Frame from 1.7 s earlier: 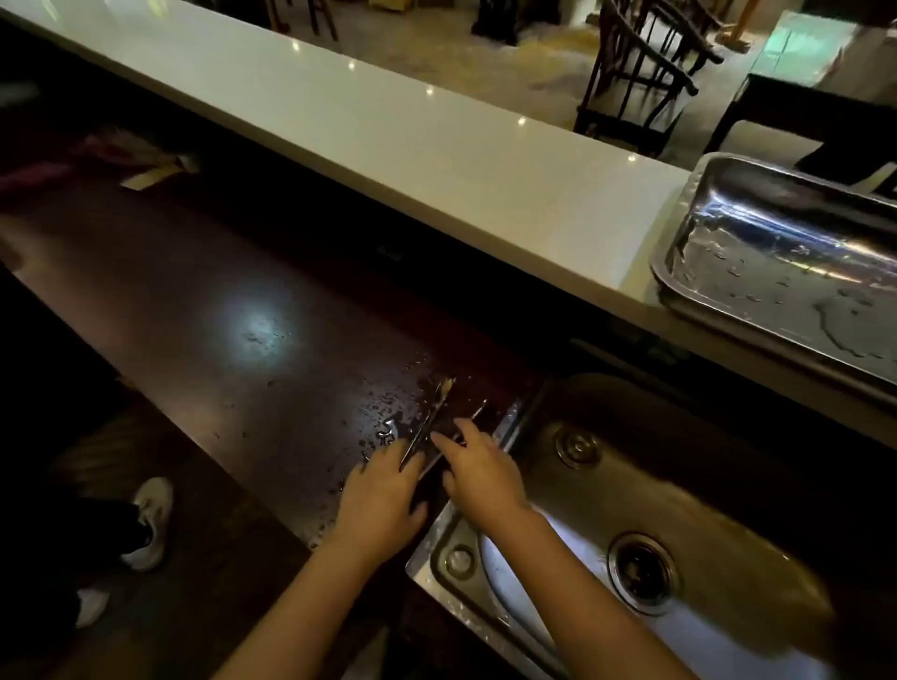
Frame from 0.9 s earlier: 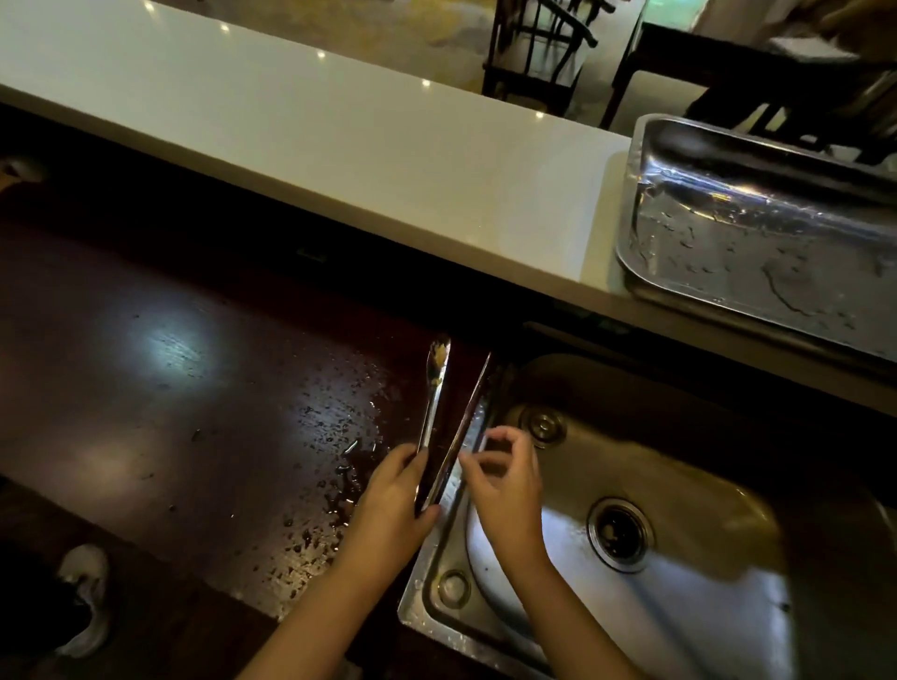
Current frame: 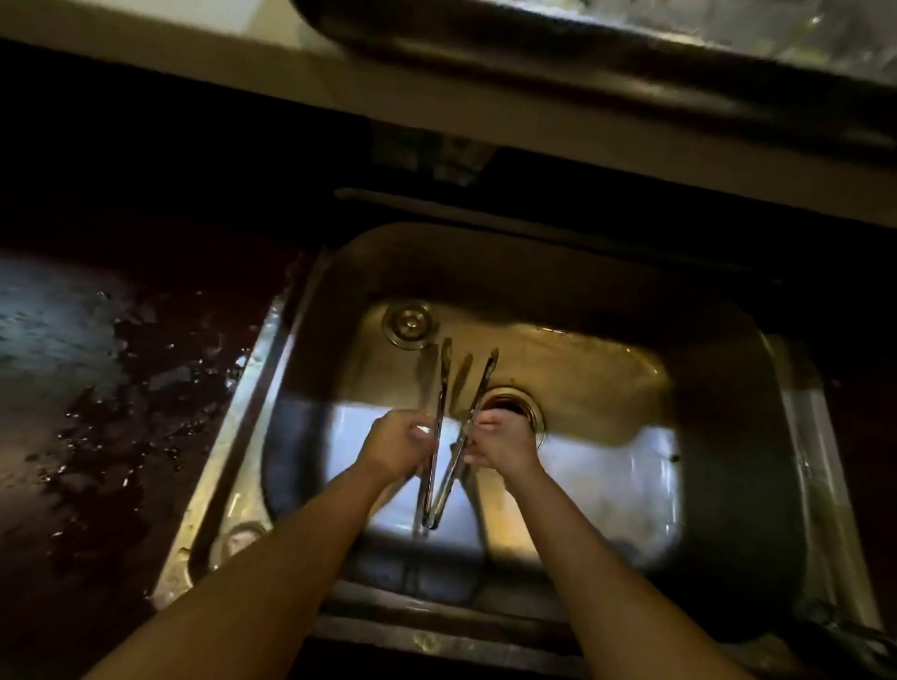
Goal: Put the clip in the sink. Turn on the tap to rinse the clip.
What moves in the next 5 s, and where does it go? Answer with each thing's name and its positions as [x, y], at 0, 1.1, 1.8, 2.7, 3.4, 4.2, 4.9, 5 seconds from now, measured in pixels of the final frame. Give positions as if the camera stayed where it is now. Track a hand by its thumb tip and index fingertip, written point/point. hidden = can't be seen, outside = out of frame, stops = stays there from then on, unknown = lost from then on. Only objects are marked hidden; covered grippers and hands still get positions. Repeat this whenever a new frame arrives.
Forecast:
metal serving tongs: [451, 437] [480, 451] [489, 470] [489, 470] [460, 442] [515, 435] [603, 508] [600, 504]
left hand: [435, 443]/[443, 434] [512, 473]/[494, 451] [650, 573]/[641, 514] [650, 572]/[633, 511] [448, 459]/[448, 427] [506, 450]/[504, 422] [588, 499]/[596, 509] [589, 499]/[596, 508]
right hand: [466, 432]/[466, 433] [549, 465]/[542, 458] [805, 678]/[851, 609] [769, 597]/[821, 540] [471, 449]/[472, 424] [518, 437]/[525, 444] [646, 510]/[663, 466] [634, 517]/[620, 470]

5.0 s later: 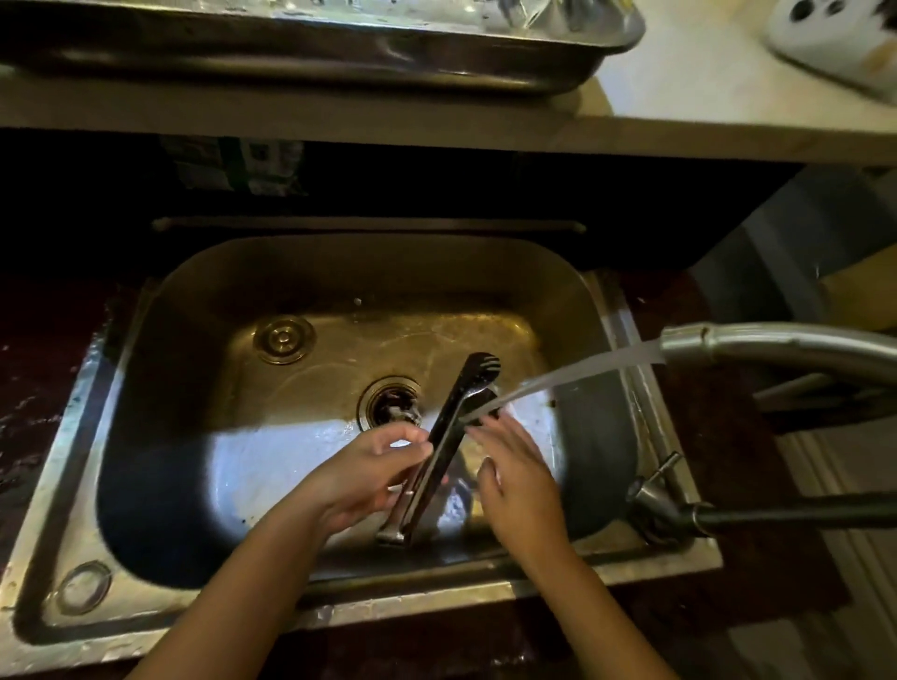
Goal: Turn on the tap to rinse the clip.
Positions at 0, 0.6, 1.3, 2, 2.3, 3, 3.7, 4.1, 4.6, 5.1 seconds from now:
metal serving tongs: [442, 447] [451, 426] [463, 413] [478, 443] [454, 461] [447, 457] [446, 447] [457, 422] [457, 409] [433, 479]
left hand: [432, 446]/[440, 452] [436, 440]/[448, 439] [446, 425]/[457, 426] [463, 482]/[466, 477] [444, 477]/[450, 485] [422, 474]/[433, 481] [423, 477]/[430, 474] [440, 447]/[447, 452] [443, 436]/[452, 432] [417, 498]/[430, 504]
right hand: [483, 454]/[465, 415] [506, 405]/[487, 376] [471, 539]/[415, 507] [494, 408]/[492, 426] [553, 430]/[534, 414] [524, 425]/[497, 389] [495, 448]/[466, 410] [464, 538]/[415, 507] [470, 499]/[447, 454] [449, 425]/[476, 409]

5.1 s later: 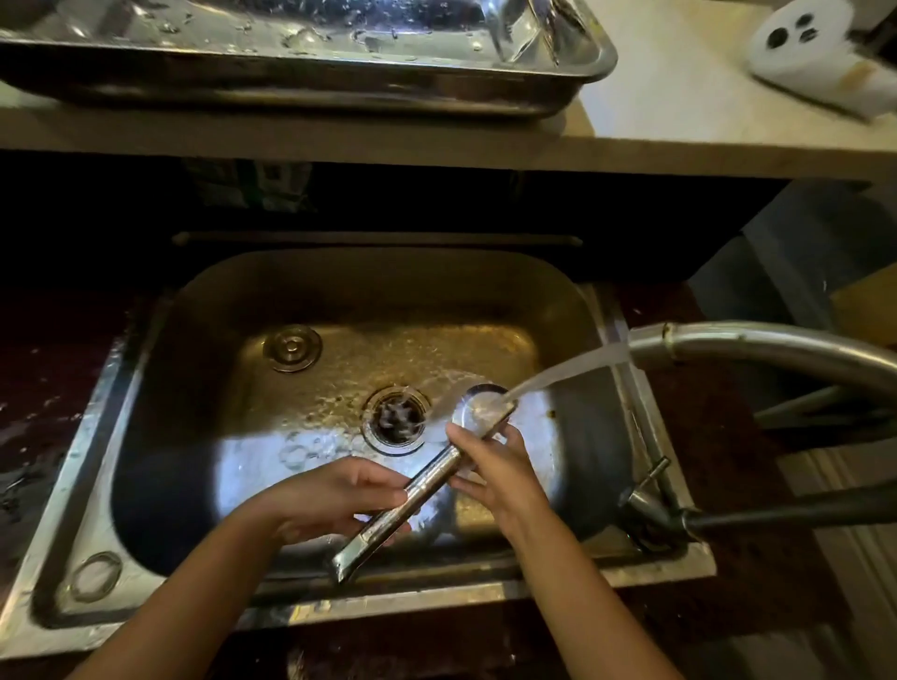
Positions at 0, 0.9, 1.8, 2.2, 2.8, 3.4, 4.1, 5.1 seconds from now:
metal serving tongs: [429, 481] [424, 444] [434, 460] [446, 455] [448, 444] [475, 439] [494, 416] [488, 387]
left hand: [412, 498]/[425, 505] [393, 481]/[403, 442] [430, 472]/[441, 484] [463, 443]/[468, 454] [462, 434]/[473, 442] [446, 483]/[453, 454] [453, 467]/[463, 475] [490, 411]/[502, 411]
right hand: [445, 429]/[473, 415] [495, 385]/[478, 407] [493, 375]/[495, 390] [498, 393]/[501, 391] [499, 380]/[500, 372] [500, 394]/[506, 394] [532, 353]/[533, 338] [602, 458]/[608, 423]

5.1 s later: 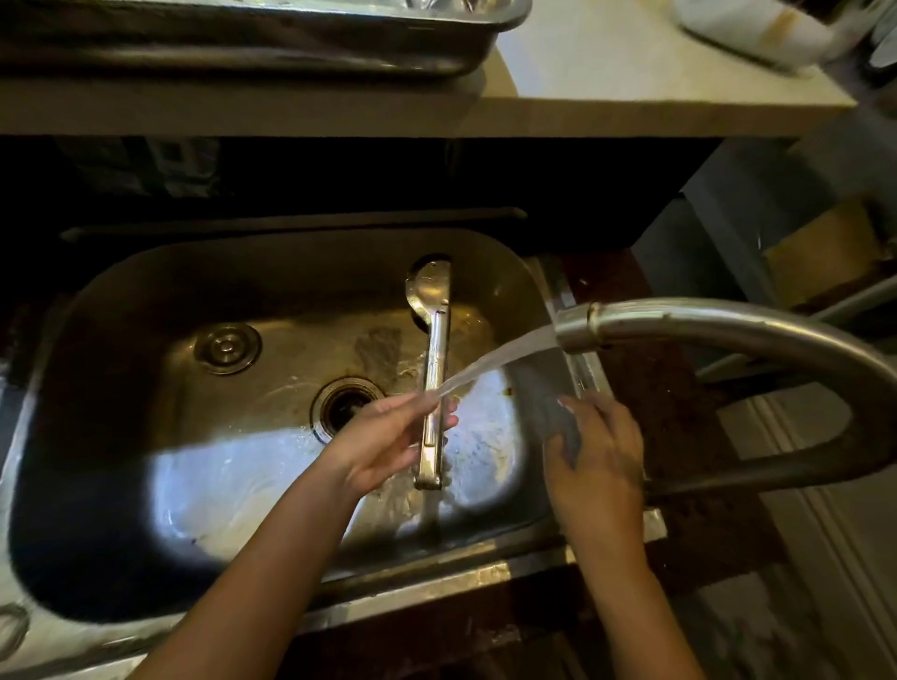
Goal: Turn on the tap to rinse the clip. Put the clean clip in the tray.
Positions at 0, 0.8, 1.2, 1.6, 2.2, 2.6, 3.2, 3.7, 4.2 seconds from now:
metal serving tongs: [435, 374] [428, 370] [424, 412] [359, 455] [250, 468] [117, 407] hidden outside outside
left hand: [438, 400]/[452, 398] [434, 395]/[443, 400] [420, 423]/[425, 420] [340, 436]/[352, 448] [237, 454]/[247, 468] [87, 481]/[109, 387] unknown
right hand: [553, 437]/[558, 401] [497, 432]/[487, 411] [420, 396]/[420, 394] [358, 423]/[356, 442] [259, 455]/[255, 458] [135, 452]/[128, 362] unknown

